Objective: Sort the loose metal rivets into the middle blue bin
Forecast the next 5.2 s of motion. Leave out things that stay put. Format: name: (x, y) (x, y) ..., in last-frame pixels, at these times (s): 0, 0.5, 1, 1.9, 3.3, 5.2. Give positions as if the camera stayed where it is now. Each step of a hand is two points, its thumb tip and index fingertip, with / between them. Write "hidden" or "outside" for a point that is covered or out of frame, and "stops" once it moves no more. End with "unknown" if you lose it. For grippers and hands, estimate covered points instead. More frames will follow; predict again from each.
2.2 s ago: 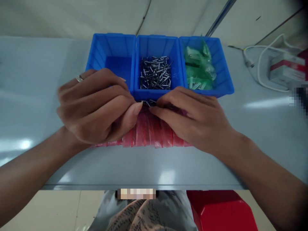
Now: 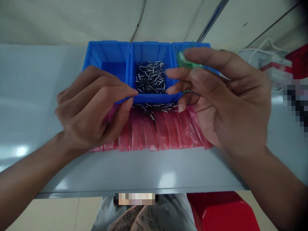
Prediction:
left hand: (127, 106)/(147, 96) (127, 110)/(152, 93) (123, 113)/(156, 88) (126, 114)/(150, 96) (121, 111)/(149, 107) (120, 118)/(144, 108)
right hand: (186, 77)/(181, 58) (159, 117)/(148, 117) (152, 128)/(148, 129) (163, 106)/(171, 92) (156, 118)/(152, 120) (156, 112)/(160, 100)

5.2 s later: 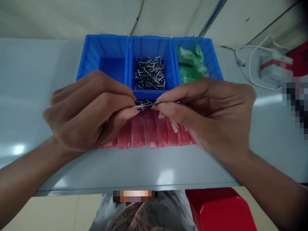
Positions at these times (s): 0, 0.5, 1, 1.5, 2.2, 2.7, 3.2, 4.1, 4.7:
silver metal rivet: hidden hidden hidden hidden (152, 99) (149, 104) hidden hidden hidden
left hand: (120, 115)/(144, 104) (129, 105)/(151, 80) (120, 97)/(146, 91) (142, 115)/(144, 94) (126, 108)/(144, 91) (136, 120)/(140, 94) (121, 103)/(133, 87) (124, 101)/(132, 98) (138, 108)/(137, 103)
right hand: (157, 108)/(161, 95) (161, 113)/(149, 116) (162, 113)/(152, 111) (160, 109)/(147, 113) (163, 100)/(166, 91) (159, 107)/(159, 102) (164, 113)/(154, 113) (163, 110)/(157, 122) (158, 103)/(160, 96)

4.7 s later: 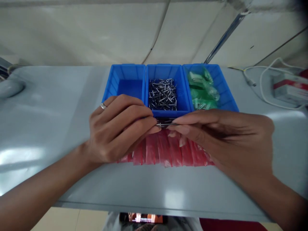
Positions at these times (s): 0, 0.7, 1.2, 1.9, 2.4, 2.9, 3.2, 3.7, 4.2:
left hand: (155, 128)/(154, 122) (141, 118)/(162, 110) (143, 116)/(155, 109) (146, 126)/(182, 114) (152, 135)/(158, 129) (139, 126)/(156, 128) (139, 124)/(142, 126) (149, 128)/(185, 113) (157, 136)/(156, 122)
right hand: (174, 124)/(177, 120) (183, 124)/(171, 121) (175, 130)/(162, 125) (172, 129)/(178, 121) (170, 129)/(177, 124) (181, 129)/(167, 127) (175, 132)/(162, 128) (180, 130)/(160, 130) (177, 122)/(181, 125)

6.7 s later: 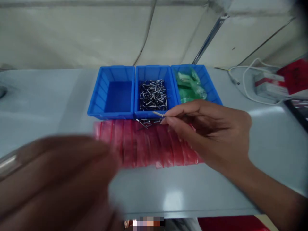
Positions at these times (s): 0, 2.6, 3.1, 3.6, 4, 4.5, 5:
right hand: (167, 119)/(165, 121) (165, 120)/(162, 119) (166, 117)/(165, 118) (173, 108)/(173, 106) (165, 128)/(156, 133) (165, 126)/(155, 131) (166, 125)/(161, 130)

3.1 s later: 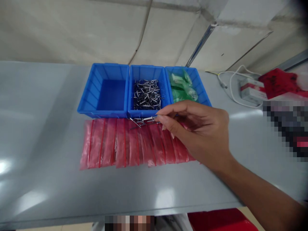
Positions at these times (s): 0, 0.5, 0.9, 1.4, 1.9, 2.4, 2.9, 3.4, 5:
silver metal rivet: (152, 118) (157, 110) hidden hidden hidden hidden hidden hidden hidden
silver metal rivet: hidden hidden hidden hidden (151, 124) (144, 126) hidden hidden hidden
right hand: (160, 117)/(159, 118) (167, 108)/(167, 105) (159, 127)/(150, 132) (159, 126)/(149, 131) (160, 124)/(155, 129) (155, 133)/(157, 125) (162, 122)/(153, 118) (160, 127)/(150, 125) unknown

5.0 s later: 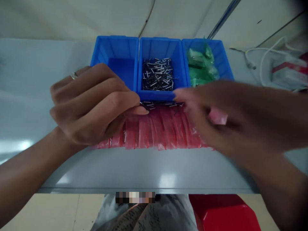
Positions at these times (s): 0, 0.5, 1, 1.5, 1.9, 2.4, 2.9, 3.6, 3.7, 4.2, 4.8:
silver metal rivet: hidden hidden hidden (161, 104) (174, 67) hidden hidden hidden hidden hidden hidden
silver metal rivet: hidden hidden hidden hidden hidden hidden hidden (159, 108) (158, 110) (163, 95) hidden
left hand: (132, 112)/(134, 107) (129, 109)/(137, 118) (136, 97)/(144, 86) (141, 110)/(142, 105) (129, 99)/(132, 96) (130, 100)/(140, 94) (130, 102)/(140, 96) (143, 115)/(145, 99) (143, 116)/(145, 104) (132, 112)/(137, 102) (134, 104)/(136, 101)

